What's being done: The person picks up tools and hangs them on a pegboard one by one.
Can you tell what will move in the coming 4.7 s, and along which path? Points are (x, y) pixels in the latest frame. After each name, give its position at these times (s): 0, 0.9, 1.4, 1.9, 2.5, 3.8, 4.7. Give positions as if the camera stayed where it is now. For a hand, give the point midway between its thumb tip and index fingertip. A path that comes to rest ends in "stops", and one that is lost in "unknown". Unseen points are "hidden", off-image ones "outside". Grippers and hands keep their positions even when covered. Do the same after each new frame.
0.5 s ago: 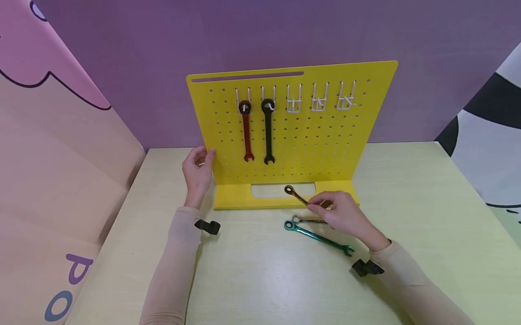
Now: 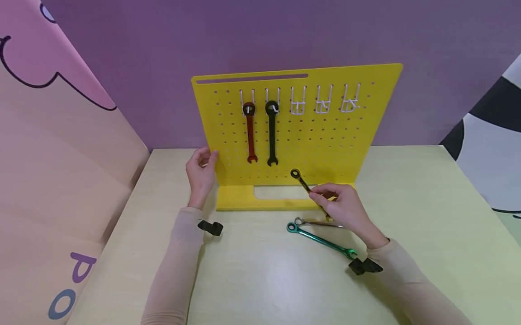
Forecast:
gold ratchet wrench: (312, 194) (304, 180) (300, 170) (299, 159) (300, 146) (299, 139) (298, 138)
right hand: (318, 194) (310, 179) (307, 170) (306, 158) (306, 148) (305, 139) (305, 137)

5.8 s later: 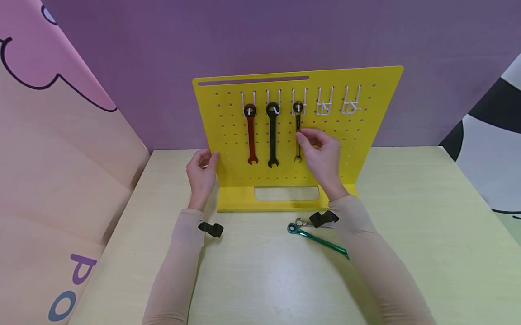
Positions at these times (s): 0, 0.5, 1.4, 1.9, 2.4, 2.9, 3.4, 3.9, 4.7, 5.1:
silver combination wrench: (330, 226) (330, 226) (330, 226) (330, 226) (330, 226) (330, 226) (330, 226) (330, 226) (333, 238) (335, 238)
right hand: (305, 135) (304, 136) (304, 138) (303, 147) (304, 154) (307, 164) (306, 184) (313, 205) (333, 231) (335, 231)

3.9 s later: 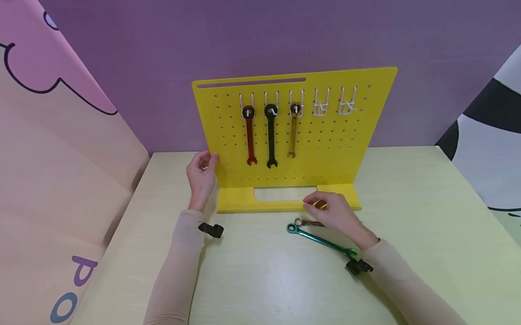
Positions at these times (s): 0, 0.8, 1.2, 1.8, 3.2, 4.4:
silver combination wrench: (322, 225) (328, 230) (330, 231) (333, 231) (331, 214) (319, 192)
right hand: (312, 205) (332, 230) (334, 231) (334, 231) (334, 216) (326, 192)

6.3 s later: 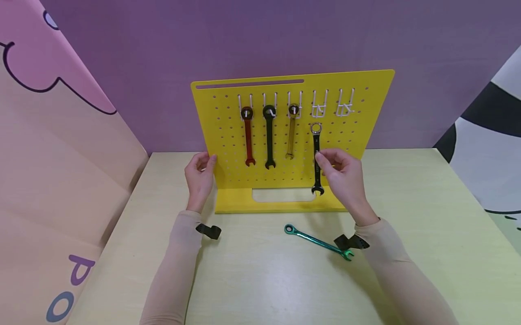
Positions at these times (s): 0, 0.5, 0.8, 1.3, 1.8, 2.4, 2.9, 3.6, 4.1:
silver combination wrench: (317, 160) (317, 156) (317, 154) (317, 151) (318, 148) (318, 145) (316, 143) stops
right hand: (324, 156) (325, 153) (325, 151) (326, 147) (326, 144) (327, 141) (324, 137) stops

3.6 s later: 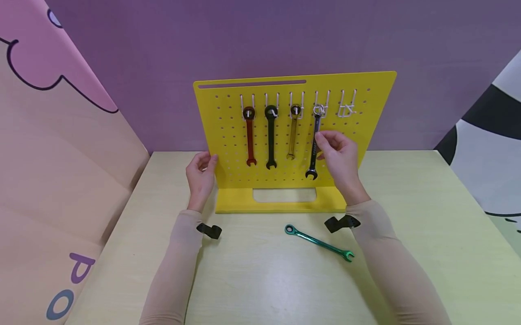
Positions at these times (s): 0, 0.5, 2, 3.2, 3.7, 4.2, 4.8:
right hand: (323, 136) (323, 134) (322, 147) (325, 177) (322, 202) (323, 226) (320, 243)

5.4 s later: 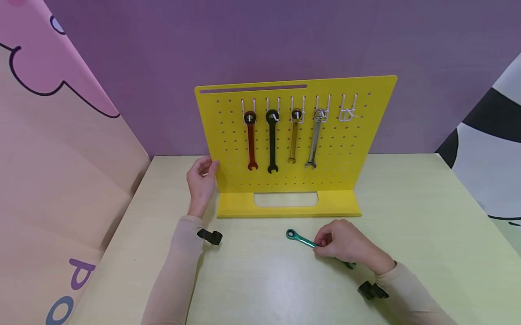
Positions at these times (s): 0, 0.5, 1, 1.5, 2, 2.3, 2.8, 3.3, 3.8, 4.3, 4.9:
green ratchet wrench: (321, 249) (320, 245) (320, 240) (320, 231) (324, 214) (327, 207) (334, 193) (342, 178) (347, 170) (352, 161) (354, 156)
right hand: (323, 247) (323, 243) (321, 239) (322, 230) (328, 213) (331, 206) (336, 191) (345, 174) (350, 166) (356, 157) (358, 153)

